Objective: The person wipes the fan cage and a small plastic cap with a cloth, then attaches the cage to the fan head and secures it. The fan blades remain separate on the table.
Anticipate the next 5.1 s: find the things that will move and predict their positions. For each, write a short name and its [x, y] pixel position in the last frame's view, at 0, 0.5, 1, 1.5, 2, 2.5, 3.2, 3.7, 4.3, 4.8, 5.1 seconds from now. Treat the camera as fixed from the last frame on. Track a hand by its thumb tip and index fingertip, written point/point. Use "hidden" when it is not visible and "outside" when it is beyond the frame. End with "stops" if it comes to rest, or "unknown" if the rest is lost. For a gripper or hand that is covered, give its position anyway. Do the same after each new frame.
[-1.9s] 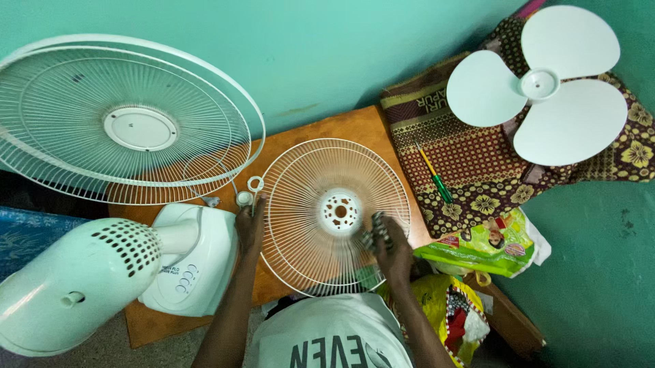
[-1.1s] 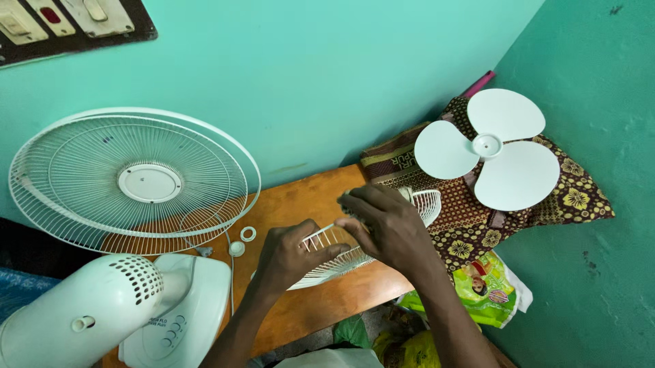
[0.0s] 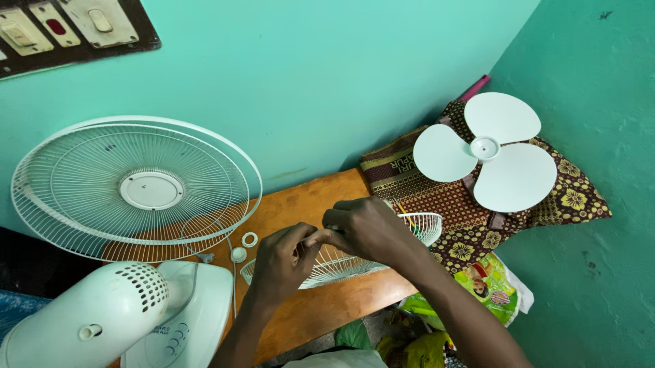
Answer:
white wire rear fan cage with perforated hub: [343, 252] [331, 253] [330, 250] [331, 253] [322, 246] [300, 246] [332, 251] [336, 255] [315, 251] [321, 256] [307, 257]
black-and-white checkered cloth: [390, 225] [413, 227] [392, 232] [370, 237] [409, 235] [342, 242] [405, 240] [371, 251] [372, 240] [389, 241] [397, 241]
left hand: [320, 240]/[315, 236] [305, 230]/[298, 236] [295, 229]/[289, 237] [294, 232]/[290, 234] [247, 213]/[248, 220] [316, 209]/[313, 211] [293, 208]/[284, 228] [329, 217]/[310, 242] [306, 214]/[303, 235] [302, 208]/[289, 237] [236, 210]/[232, 244]
right hand: [315, 242]/[335, 230] [403, 204]/[405, 211] [327, 203]/[344, 211] [361, 214]/[369, 216] [417, 207]/[404, 218] [337, 204]/[338, 209] [409, 201]/[397, 215] [352, 231]/[357, 216] [363, 216]/[366, 219] [346, 217]/[355, 222] [392, 214]/[387, 229]

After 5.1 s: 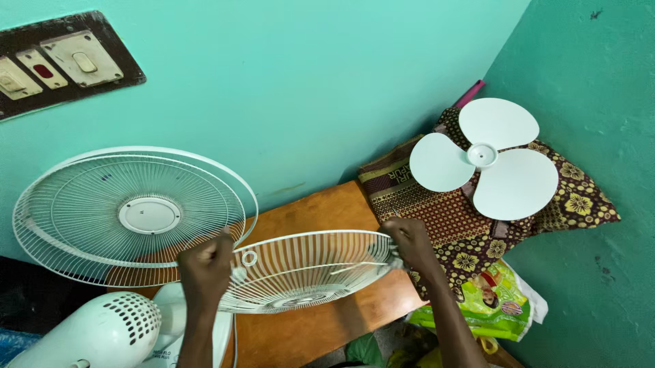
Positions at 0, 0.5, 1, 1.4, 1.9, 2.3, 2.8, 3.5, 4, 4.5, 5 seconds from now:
white wire rear fan cage with perforated hub: [302, 273] [338, 262] [324, 263] [323, 272] [303, 263] [309, 267] [305, 272] [307, 273] [296, 268] [330, 264] [317, 266]
black-and-white checkered cloth: [394, 250] [363, 261] [414, 230] [352, 267] [382, 241] [347, 260] [371, 244] [327, 258] [388, 246] [367, 233] [389, 233]
left hand: [227, 232]/[225, 266] [329, 237]/[319, 257] [276, 229]/[269, 263] [294, 229]/[284, 258] [265, 229]/[262, 235] [308, 233]/[290, 260] [270, 228]/[265, 256] [274, 225]/[263, 256] [239, 229]/[235, 242] [293, 226]/[285, 258] [259, 226]/[253, 260]
right hand: [387, 223]/[383, 238] [343, 222]/[360, 233] [409, 193]/[401, 214] [339, 233]/[343, 234] [388, 205]/[380, 222] [327, 219]/[334, 229] [366, 215]/[365, 222] [307, 217]/[317, 228] [396, 216]/[384, 236] [359, 200]/[366, 204] [385, 195]/[386, 219]

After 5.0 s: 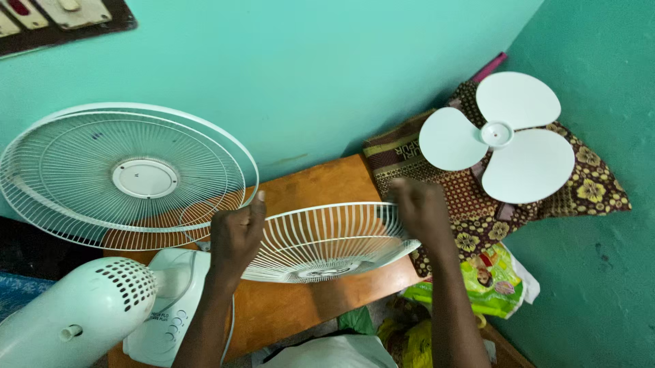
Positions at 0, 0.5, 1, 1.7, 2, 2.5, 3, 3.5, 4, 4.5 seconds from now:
white wire rear fan cage with perforated hub: [319, 245] [310, 235] [310, 236] [302, 237] [301, 240] [295, 240] [296, 252] [296, 247] [298, 244] [294, 238]
black-and-white checkered cloth: [396, 217] [411, 215] [396, 201] [387, 197] [391, 225] [381, 223] [378, 117] [394, 132] [388, 146] [374, 201]
left hand: [262, 199]/[254, 234] [212, 194]/[217, 228] [320, 213]/[280, 221] [295, 203]/[258, 226] [295, 209]/[265, 227] [296, 210]/[265, 230] [292, 227]/[262, 245] [293, 225]/[263, 244] [294, 224]/[263, 239] [265, 210]/[236, 232]
right hand: [397, 178]/[394, 203] [419, 181]/[401, 199] [408, 168]/[387, 185] [382, 184]/[379, 180] [381, 223]/[377, 196] [369, 207]/[372, 196] [372, 92]/[376, 86] [378, 112]/[392, 77] [378, 140]/[386, 142] [370, 188]/[362, 190]

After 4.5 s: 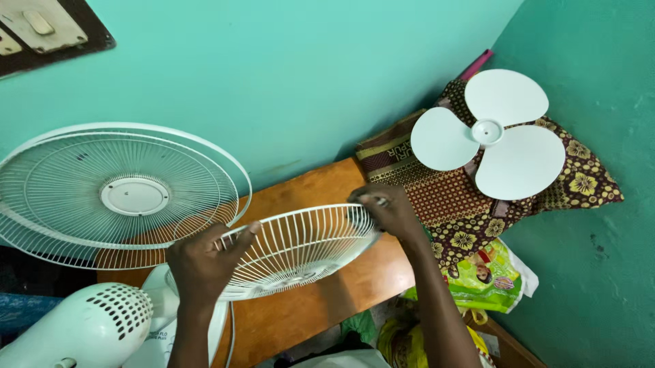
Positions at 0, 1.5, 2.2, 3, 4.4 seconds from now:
white wire rear fan cage with perforated hub: [287, 256] [316, 243] [348, 232] stops
black-and-white checkered cloth: [366, 210] [395, 199] [413, 235] [318, 346] outside
small white plastic ring cap: [239, 243] [239, 243] [239, 243] [210, 241] outside
left hand: [256, 228]/[229, 252] [268, 252]/[247, 268] [333, 325]/[321, 305] [255, 250]/[254, 234] outside
right hand: [361, 196]/[354, 199] [401, 181]/[399, 193] [421, 231]/[412, 219] [321, 332]/[322, 318] outside

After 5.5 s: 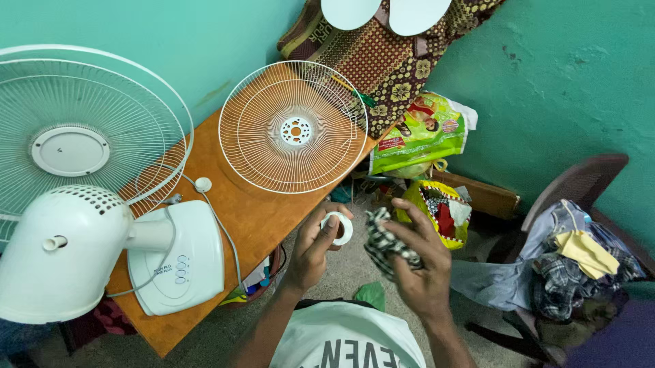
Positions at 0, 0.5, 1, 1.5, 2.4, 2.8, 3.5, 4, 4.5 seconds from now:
black-and-white checkered cloth: [387, 243] [377, 263] [382, 273] [362, 281] [365, 280] [366, 288] [381, 299] [380, 289] [379, 281]
small white plastic ring cap: [337, 228] [342, 258] [343, 266] [341, 261] [344, 258] [347, 264] [352, 270] [355, 264] [353, 264]
left hand: [332, 217]/[348, 219] [344, 244]/[355, 247] [344, 250]/[357, 256] [344, 247]/[353, 256] [346, 244]/[355, 253] [350, 254]/[356, 262] [355, 260]/[362, 265] [356, 248]/[366, 261] [357, 251]/[364, 257]
right hand: [398, 255]/[387, 224] [374, 285]/[359, 262] [385, 280]/[376, 270] [363, 302]/[363, 278] [367, 299]/[359, 265] [370, 310]/[357, 274] [380, 301]/[369, 283] [376, 295]/[371, 268] [379, 296]/[369, 271]

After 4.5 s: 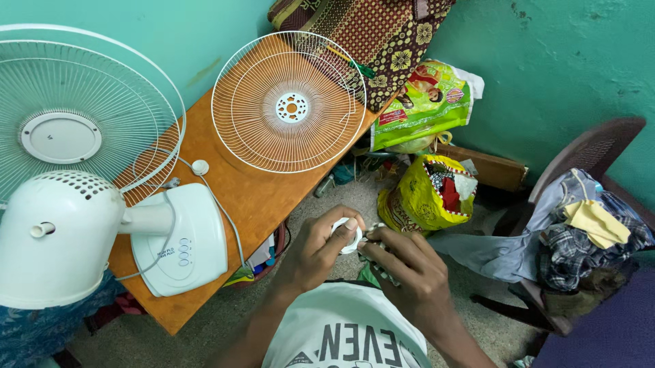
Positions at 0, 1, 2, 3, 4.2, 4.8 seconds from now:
black-and-white checkered cloth: [377, 254] [385, 262] [380, 261] [384, 251] [387, 251] [389, 236]
small white plastic ring cap: [347, 235] [351, 235] [350, 229] [352, 220] [360, 228] [361, 231]
left hand: [353, 224]/[361, 230] [356, 224]/[363, 224] [347, 218]/[363, 220] [364, 229]/[365, 218] [359, 236]/[369, 216] [354, 240]/[358, 229]
right hand: [377, 268]/[366, 243] [369, 257]/[370, 240] [366, 256]/[371, 235] [373, 250]/[377, 232] [372, 251]/[373, 226] [382, 240]/[377, 217]

